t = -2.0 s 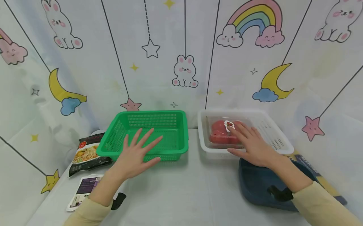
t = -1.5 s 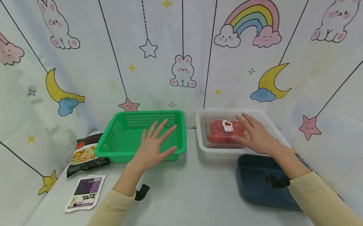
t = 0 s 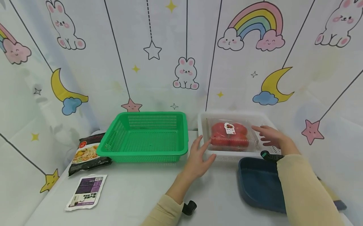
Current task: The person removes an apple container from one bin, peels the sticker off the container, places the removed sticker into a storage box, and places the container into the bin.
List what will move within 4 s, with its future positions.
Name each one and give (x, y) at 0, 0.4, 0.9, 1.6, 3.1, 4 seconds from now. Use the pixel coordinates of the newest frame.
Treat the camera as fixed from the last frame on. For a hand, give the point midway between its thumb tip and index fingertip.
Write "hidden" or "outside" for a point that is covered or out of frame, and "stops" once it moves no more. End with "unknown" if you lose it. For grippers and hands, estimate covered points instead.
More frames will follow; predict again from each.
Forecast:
clear plastic container of red fruit: (230, 135) (230, 135) (230, 135) (231, 134) (234, 118) (208, 128)
white and red label sticker: (230, 129) (230, 129) (230, 128) (228, 127) (233, 109) (208, 117)
left hand: (214, 148) (213, 150) (212, 149) (213, 149) (209, 145) (169, 131)
right hand: (258, 128) (256, 133) (254, 136) (250, 130) (259, 116) (237, 124)

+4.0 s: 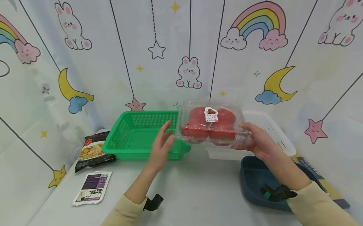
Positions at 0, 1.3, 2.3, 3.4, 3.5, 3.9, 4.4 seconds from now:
clear plastic container of red fruit: (211, 125) (190, 159) (189, 182) stops
white and red label sticker: (211, 115) (189, 150) (188, 173) (189, 169) (189, 170) stops
left hand: (173, 129) (156, 158) (157, 180) (161, 176) (161, 177) (161, 178) (160, 171)
right hand: (240, 123) (222, 152) (219, 174) (218, 172) (218, 173) (218, 175) (224, 166)

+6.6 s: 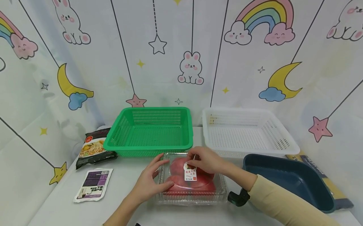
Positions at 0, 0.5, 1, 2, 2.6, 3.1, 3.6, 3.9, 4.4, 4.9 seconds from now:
white and red label sticker: (190, 172) (190, 172) (190, 172) (191, 172) (207, 160) (242, 158) (261, 174) (261, 182) (257, 181) (258, 179)
right hand: (189, 165) (189, 165) (190, 164) (192, 164) (209, 150) (244, 149) (265, 165) (263, 174) (263, 174) (264, 170)

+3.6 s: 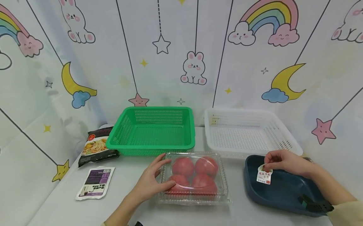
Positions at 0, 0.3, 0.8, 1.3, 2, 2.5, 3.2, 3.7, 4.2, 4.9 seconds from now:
white and red label sticker: (264, 175) (264, 183) (260, 182) stops
right hand: (268, 167) (265, 175) (265, 175) (267, 171) (251, 160) (236, 158) (227, 166) (223, 168) (222, 171) (221, 172)

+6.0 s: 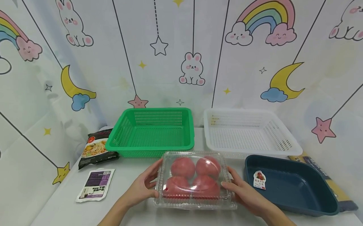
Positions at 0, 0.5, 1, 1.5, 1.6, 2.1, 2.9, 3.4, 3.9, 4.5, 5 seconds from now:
clear plastic container of red fruit: (194, 180) (194, 179) (195, 177) (196, 173) (196, 172) (195, 162) (187, 137) (175, 123) (162, 119) (150, 122) (150, 125)
left hand: (161, 175) (161, 174) (160, 172) (161, 168) (161, 167) (155, 159) (137, 157) (133, 153) (132, 150) stops
right hand: (225, 173) (226, 172) (227, 169) (230, 165) (230, 164) (228, 158) (217, 135) (203, 119) (188, 114) (172, 116) (169, 121)

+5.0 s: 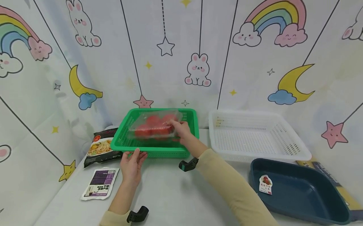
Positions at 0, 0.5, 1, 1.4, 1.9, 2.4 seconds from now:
right hand: (174, 122) (170, 126) (173, 127) (172, 128) (187, 128) (202, 128)

